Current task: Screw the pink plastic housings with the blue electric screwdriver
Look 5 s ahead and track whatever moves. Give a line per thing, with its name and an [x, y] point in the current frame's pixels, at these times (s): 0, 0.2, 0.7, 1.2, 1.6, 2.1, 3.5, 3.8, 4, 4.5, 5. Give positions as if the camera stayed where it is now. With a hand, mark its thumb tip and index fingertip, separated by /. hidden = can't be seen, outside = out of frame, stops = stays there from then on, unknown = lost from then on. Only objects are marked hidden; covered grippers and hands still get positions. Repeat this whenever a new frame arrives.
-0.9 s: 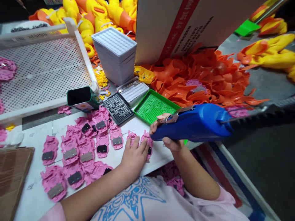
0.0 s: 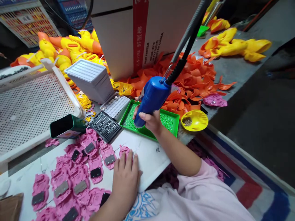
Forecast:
blue electric screwdriver: [151, 101] [150, 102] [149, 102] [178, 104] [162, 123] [160, 125] hidden [155, 137] [177, 104] [156, 104] [152, 106]
pink plastic housing: [124, 153] [129, 152] [140, 154] [140, 155] [139, 155] [139, 156] [138, 158] [138, 156] [139, 155] stops
left hand: [135, 168]/[136, 155] [136, 168]/[140, 157] [142, 171]/[144, 158] [145, 173]/[145, 159] [146, 173]/[146, 159] [146, 173]/[146, 160] [146, 170]/[147, 158] [146, 171]/[147, 159] [146, 174]/[146, 159] [144, 173]/[144, 159] [144, 172]/[145, 160]
right hand: [137, 114]/[138, 114] [137, 114]/[137, 114] [135, 115]/[138, 114] [154, 128]/[146, 115] [146, 144]/[138, 125] [146, 146]/[140, 129] unknown

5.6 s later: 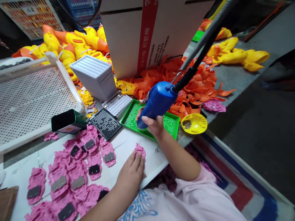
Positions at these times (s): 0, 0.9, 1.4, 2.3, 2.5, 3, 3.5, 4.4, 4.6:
blue electric screwdriver: [156, 105] [170, 124] [170, 132] [160, 132] [161, 133] [163, 138] [157, 135] outside outside
pink plastic housing: [140, 152] [141, 153] [141, 153] [142, 152] [142, 153] [142, 153] [141, 151] [168, 189] hidden
left hand: [142, 171]/[144, 159] [144, 171]/[145, 157] [145, 173]/[145, 158] [144, 172]/[146, 158] [144, 173]/[146, 158] [145, 172]/[146, 157] [145, 171]/[147, 156] [171, 220]/[172, 194] [158, 215]/[159, 206]
right hand: [141, 117]/[142, 115] [153, 143]/[146, 133] [152, 151]/[145, 133] [144, 151]/[139, 142] [145, 152]/[140, 138] [145, 157]/[139, 137] [138, 156]/[138, 139] outside/[214, 210] outside/[217, 218]

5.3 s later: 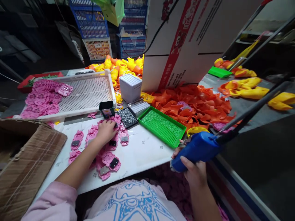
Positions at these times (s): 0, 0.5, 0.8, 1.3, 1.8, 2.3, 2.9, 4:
blue electric screwdriver: [195, 152] [202, 104] [162, 94] [161, 97] [159, 98] [168, 95] [156, 103] hidden
pink plastic housing: [114, 122] [140, 137] [147, 140] [147, 139] [145, 140] stops
left hand: [116, 130]/[115, 126] [141, 144]/[143, 139] [143, 149]/[150, 145] [145, 147]/[149, 143] [140, 151]/[146, 144] [139, 151]/[146, 144] [142, 150]/[147, 143] [143, 148]/[146, 145]
right hand: [179, 154]/[181, 143] [182, 114]/[181, 108] [154, 102]/[154, 101] [151, 105]/[151, 101] [150, 107]/[150, 102] [160, 106]/[156, 104] [149, 115]/[144, 110] unknown

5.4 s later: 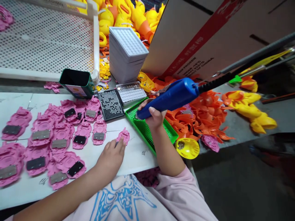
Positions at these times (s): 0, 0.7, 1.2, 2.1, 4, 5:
blue electric screwdriver: [168, 99] [173, 99] [170, 99] [185, 104] [182, 101] [163, 92]
pink plastic housing: [123, 138] [123, 138] [123, 138] [123, 138] [141, 179] hidden
left hand: [117, 153]/[124, 144] [116, 155]/[124, 145] [115, 154]/[124, 145] [116, 157]/[124, 146] [129, 168]/[127, 167] [93, 120]/[94, 116]
right hand: [149, 108]/[152, 94] [154, 107]/[155, 96] [151, 106]/[153, 95] [167, 117]/[156, 112] [162, 115]/[157, 103] [148, 101]/[149, 94]

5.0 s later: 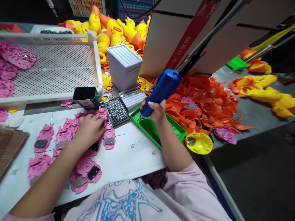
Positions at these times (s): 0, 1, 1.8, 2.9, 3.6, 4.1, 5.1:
blue electric screwdriver: [160, 92] [169, 93] [163, 93] [150, 103] [150, 105] [164, 93] [169, 91]
pink plastic housing: [100, 117] [133, 139] [132, 137] stops
left hand: [103, 127]/[104, 123] [129, 154]/[135, 146] [128, 151]/[134, 144] [132, 148]/[136, 142] [131, 148]/[137, 141] [129, 149]/[136, 143] [129, 149]/[135, 142]
right hand: [148, 102]/[148, 96] [154, 107]/[152, 94] [150, 103]/[149, 96] [139, 120]/[134, 109] [141, 123]/[134, 110] [150, 103]/[147, 95] [155, 103]/[152, 94]

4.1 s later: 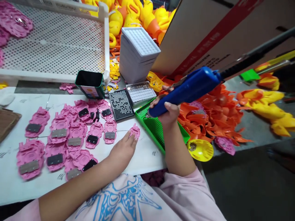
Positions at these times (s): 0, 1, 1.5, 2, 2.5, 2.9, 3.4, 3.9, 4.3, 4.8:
blue electric screwdriver: [184, 92] [192, 91] [180, 97] [170, 100] [174, 99] [169, 101] [169, 103] [166, 108] [208, 100] [193, 93]
pink plastic housing: [135, 133] [134, 132] [135, 133] [135, 132] [135, 133] [135, 132] [135, 132] [134, 132] [148, 159] hidden
left hand: [129, 145]/[136, 140] [129, 145]/[135, 139] [131, 145]/[137, 139] [132, 145]/[137, 138] [132, 145]/[137, 138] [132, 144]/[136, 138] [132, 144]/[138, 137] [132, 143]/[138, 138] [143, 176]/[148, 167] [117, 148]/[115, 133]
right hand: [166, 101]/[162, 92] [172, 102]/[169, 91] [163, 116]/[153, 99] [156, 119]/[145, 102] [158, 118]/[148, 106] [155, 120]/[145, 107] [151, 126]/[142, 108] [150, 130]/[138, 113] [187, 117]/[173, 108] [172, 103]/[171, 90]

